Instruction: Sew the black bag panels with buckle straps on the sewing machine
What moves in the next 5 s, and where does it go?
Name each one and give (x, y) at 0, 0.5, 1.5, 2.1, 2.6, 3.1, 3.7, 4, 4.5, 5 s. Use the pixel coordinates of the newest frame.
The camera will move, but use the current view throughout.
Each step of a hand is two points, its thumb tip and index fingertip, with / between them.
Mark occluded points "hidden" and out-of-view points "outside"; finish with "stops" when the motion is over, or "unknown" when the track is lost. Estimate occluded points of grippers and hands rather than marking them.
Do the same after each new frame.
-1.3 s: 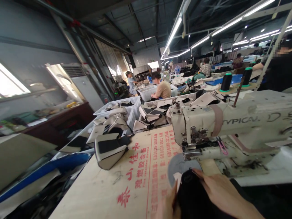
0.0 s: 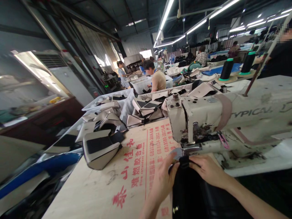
black and beige bag panel with buckle strap: (192, 192) (192, 190) (190, 190) (176, 196) (173, 174) (165, 180) (162, 183) (163, 181) (166, 178) (167, 181)
left hand: (176, 166)/(177, 157) (178, 167)/(185, 157) (179, 163)/(184, 161) (177, 151)/(176, 158) unknown
right hand: (189, 165)/(184, 163) (190, 165)/(186, 164) (190, 162)/(184, 161) (190, 168)/(183, 165) (185, 157)/(179, 157) (183, 153)/(180, 154) (183, 156)/(180, 153) (183, 156)/(180, 152) (184, 150)/(182, 149) (184, 151)/(182, 150)

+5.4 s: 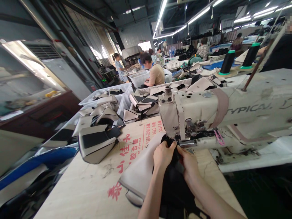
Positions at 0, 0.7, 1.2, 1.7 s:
right hand: (177, 147)/(176, 147) (271, 155)/(270, 141) (235, 160)/(229, 156) (179, 150)/(181, 161)

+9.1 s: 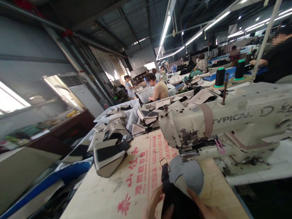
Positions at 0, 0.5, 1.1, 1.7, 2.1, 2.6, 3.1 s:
black and beige bag panel with buckle strap: (173, 198) (173, 209) (171, 218) outside outside outside outside

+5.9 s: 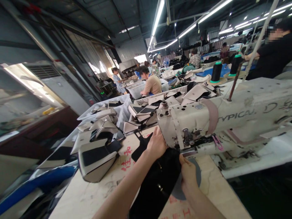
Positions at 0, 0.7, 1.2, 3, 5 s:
black and beige bag panel with buckle strap: (157, 179) (150, 184) (152, 185) (150, 183) (150, 180)
left hand: (171, 143)/(171, 139) (175, 152)/(175, 158) (174, 152)/(177, 157) (173, 152)/(176, 156) (172, 149)/(174, 153)
right hand: (180, 155)/(175, 157) (181, 156)/(176, 158) (182, 154)/(178, 157) (273, 152)/(272, 135) unknown

